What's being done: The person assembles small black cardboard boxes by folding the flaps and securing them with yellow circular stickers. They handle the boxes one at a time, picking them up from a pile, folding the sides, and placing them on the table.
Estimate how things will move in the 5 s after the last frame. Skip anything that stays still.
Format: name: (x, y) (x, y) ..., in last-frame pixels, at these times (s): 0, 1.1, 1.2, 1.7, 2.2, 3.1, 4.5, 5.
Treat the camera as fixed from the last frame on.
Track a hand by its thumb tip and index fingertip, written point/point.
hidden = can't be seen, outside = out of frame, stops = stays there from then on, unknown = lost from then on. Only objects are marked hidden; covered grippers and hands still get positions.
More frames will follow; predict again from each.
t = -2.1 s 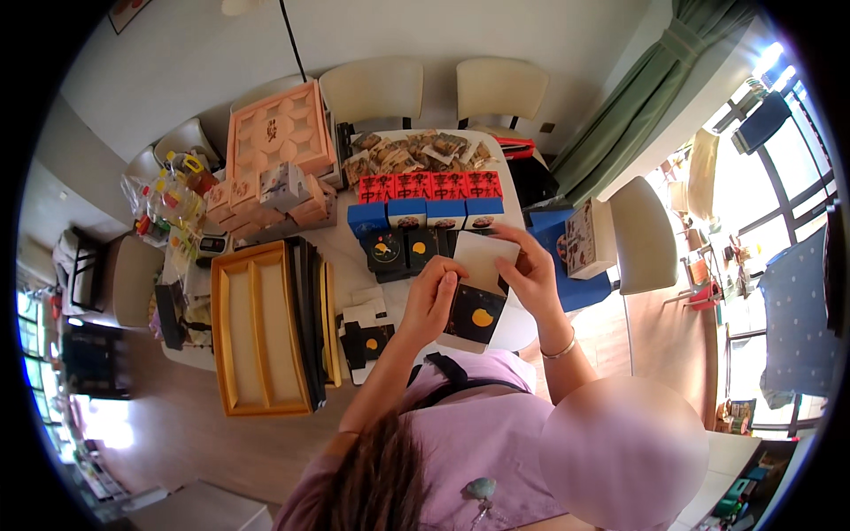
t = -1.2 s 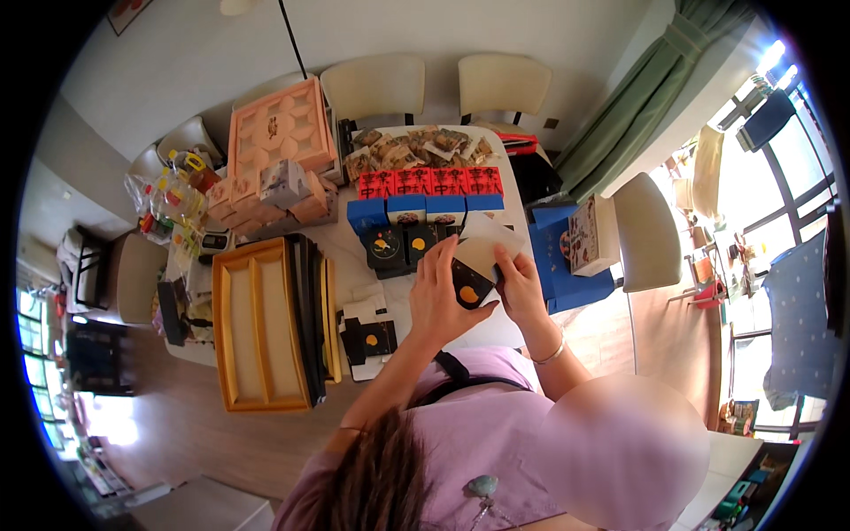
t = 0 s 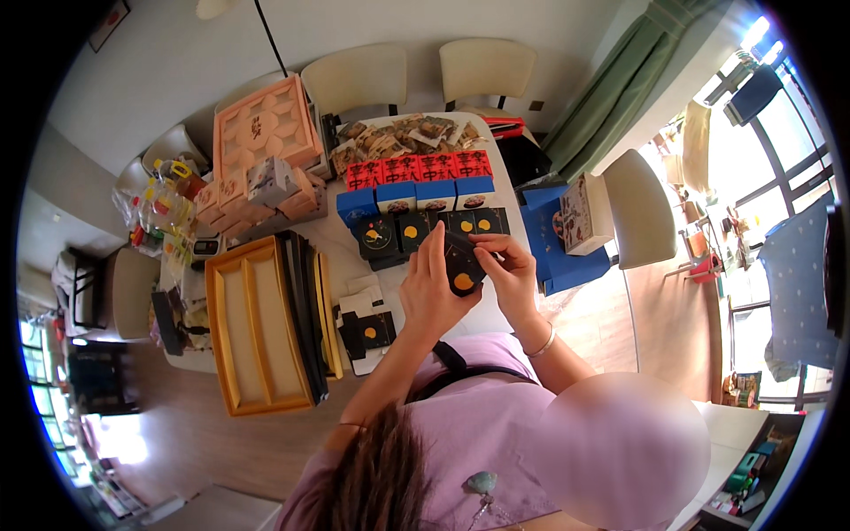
small black cardboard box with yellow moon: (462, 265) (472, 261) (484, 237) (469, 262) (472, 270) (478, 273) (474, 269) (465, 268)
left hand: (473, 283)/(442, 222) (480, 284)/(454, 230) (467, 263)/(407, 217) (464, 274)/(444, 230) (471, 281)/(465, 253) (465, 266)/(461, 251) (484, 297)/(455, 246) (479, 291)/(445, 239)
right hand: (480, 251)/(479, 246) (481, 257)/(483, 230) (505, 238)/(502, 217) (482, 279)/(482, 244) (495, 248)/(487, 243) (483, 256)/(478, 250) (497, 243)/(485, 228) (483, 255)/(474, 239)

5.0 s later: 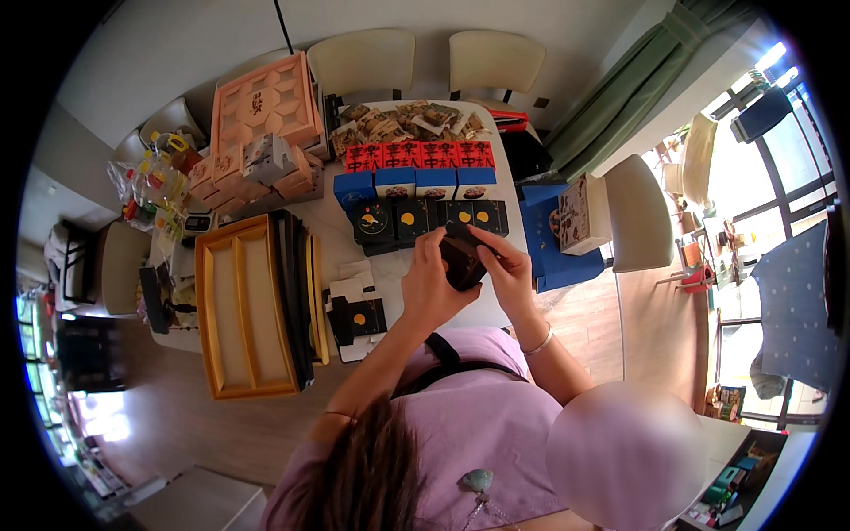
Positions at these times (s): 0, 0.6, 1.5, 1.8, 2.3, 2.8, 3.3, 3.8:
small black cardboard box with yellow moon: (462, 259) (461, 258) (462, 252) (462, 251) (484, 237) (487, 258) (478, 258) (464, 231)
left hand: (475, 283)/(443, 228) (474, 280)/(444, 220) (477, 274)/(437, 212) (475, 271)/(448, 211) (492, 265)/(474, 207) (492, 274)/(461, 238) (446, 264)/(464, 257) (446, 263)/(448, 267)
right hand: (482, 248)/(473, 231) (474, 253)/(470, 235) (486, 245)/(482, 230) (481, 248)/(479, 237) (486, 254)/(502, 226) (499, 290)/(500, 227) (478, 295)/(493, 226) (488, 260)/(480, 217)

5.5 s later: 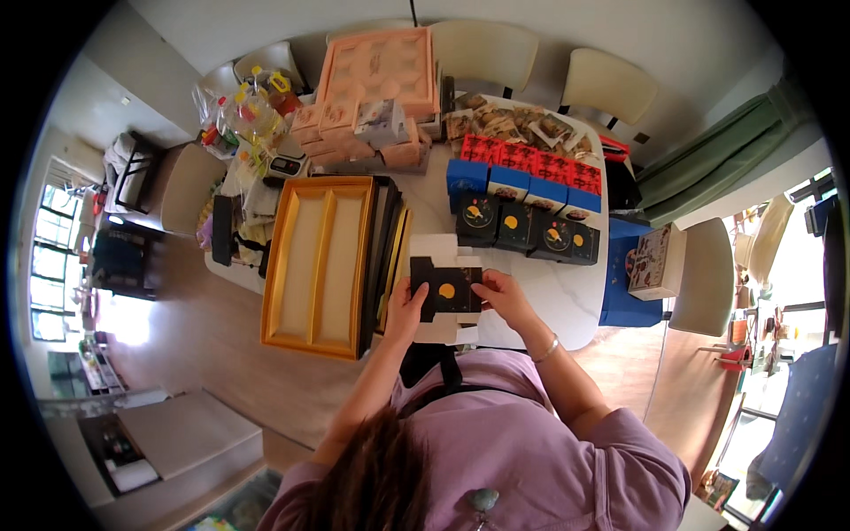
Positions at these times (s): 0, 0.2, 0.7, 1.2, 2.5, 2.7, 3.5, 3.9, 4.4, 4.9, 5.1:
small black cardboard box with yellow moon: (446, 289) (484, 265) (546, 251) (574, 253) (581, 290) (579, 294) (586, 272) (584, 273) (585, 274) (578, 269) (579, 270)
left hand: (424, 283)/(425, 279) (456, 257)/(460, 245) (525, 239)/(521, 225) (567, 255)/(555, 227) (564, 264)/(560, 256) (569, 272)/(566, 256) (566, 289)/(573, 238) (570, 290)/(569, 237) (572, 288)/(572, 234) (575, 283)/(564, 216) (576, 284)/(571, 218)
right hand: (473, 284)/(472, 287) (518, 265)/(525, 241) (542, 296)/(591, 229) (566, 296)/(604, 233) (611, 271)/(621, 241) (600, 255)/(597, 235) (613, 251)/(605, 234) (598, 265)/(600, 244) (598, 271)/(597, 246) (587, 270)/(587, 251) (582, 272)/(586, 251)

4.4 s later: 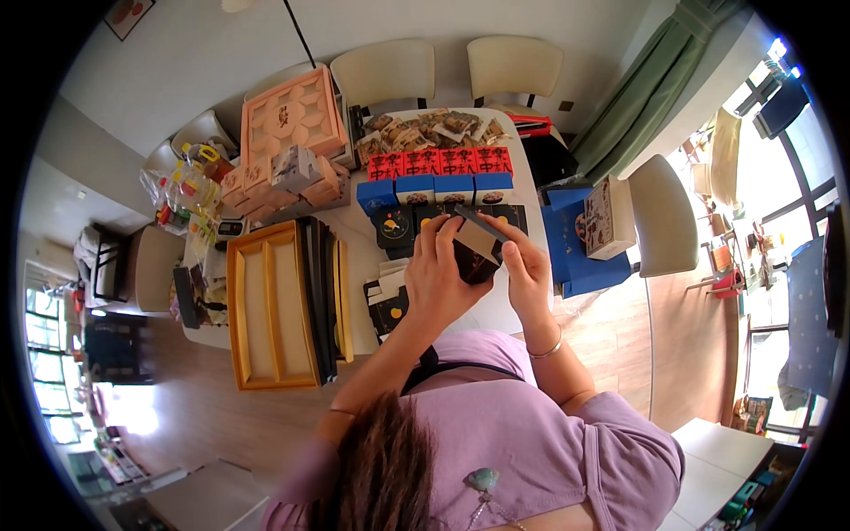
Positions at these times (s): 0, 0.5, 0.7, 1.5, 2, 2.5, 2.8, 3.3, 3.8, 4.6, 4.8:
small black cardboard box with yellow moon: (475, 251) (468, 247) (468, 248) (465, 252) (471, 253) (480, 249) (468, 262) (473, 271) stops
left hand: (485, 269)/(457, 217) (486, 263)/(441, 203) (487, 264)/(448, 203) (481, 269)/(453, 225) (477, 278)/(460, 220) (469, 264)/(458, 231) (444, 244)/(461, 237) (455, 247)/(462, 242) (478, 287)/(457, 239) (478, 291)/(459, 241) (477, 289)/(457, 232)
right hand: (496, 244)/(489, 220) (488, 247)/(482, 229) (484, 250)/(481, 229) (476, 254)/(475, 233) (483, 262)/(486, 232) (493, 267)/(502, 223) (482, 275)/(484, 236) (495, 247)/(482, 244) (505, 241)/(488, 238) (485, 260)/(480, 241) (491, 255)/(483, 240)

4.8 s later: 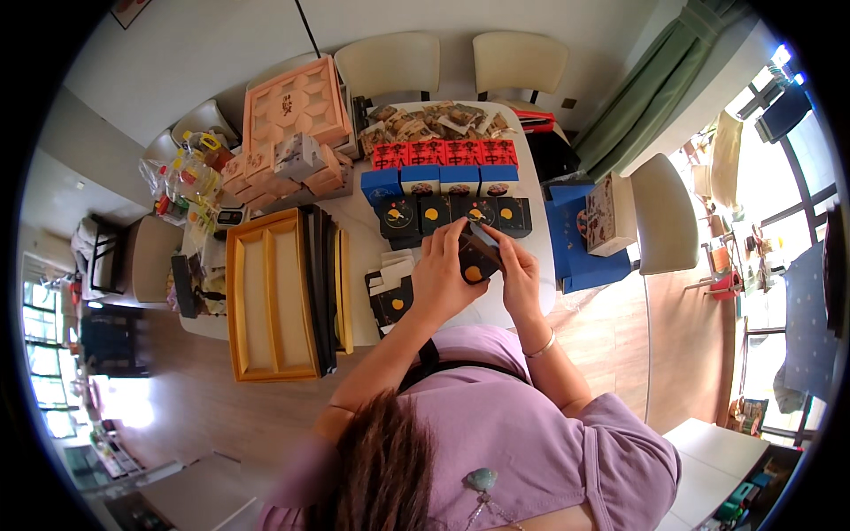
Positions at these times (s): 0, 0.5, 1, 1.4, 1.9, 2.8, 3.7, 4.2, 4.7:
small black cardboard box with yellow moon: (478, 256) (483, 261) (479, 269) (479, 271) (468, 263) (521, 216) (518, 209) stops
left hand: (482, 279)/(464, 221) (483, 282)/(466, 224) (484, 289)/(465, 229) (492, 288)/(470, 239) (444, 246)/(482, 241) (402, 290)/(408, 288) (425, 279)/(423, 269) (387, 315)/(378, 311) (373, 312)/(369, 317)
right hand: (497, 245)/(489, 230) (507, 247)/(497, 230) (491, 257)/(486, 242) (485, 271)/(492, 252) (476, 304)/(498, 238) (525, 238)/(538, 197) (514, 264)/(511, 264) (418, 312)/(420, 307) (416, 306)/(415, 303)

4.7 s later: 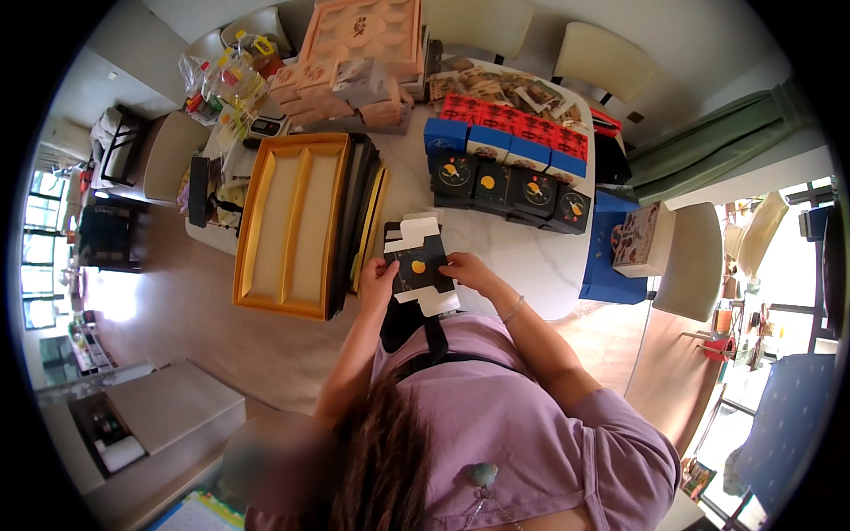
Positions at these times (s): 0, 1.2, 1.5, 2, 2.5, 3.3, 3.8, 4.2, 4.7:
small black cardboard box with yellow moon: (418, 267) (581, 239) (694, 284) (705, 312) (641, 257) (647, 256) (675, 266) (688, 268) (681, 260)
left hand: (395, 262)/(389, 266) (488, 206)/(480, 170) (527, 218)/(509, 166) (530, 243)/(529, 196) (551, 257)/(529, 170) (542, 254)/(535, 172) (538, 252)/(544, 179) (541, 253)/(541, 174) (539, 246)/(546, 180)
right hand: (442, 268)/(440, 264) (525, 225)/(537, 193) (561, 241)/(592, 193) (548, 263)/(581, 216) (542, 237)/(569, 207) (571, 234)/(572, 205) (580, 232)/(578, 210) (587, 240)/(587, 216) (580, 232)/(586, 220)

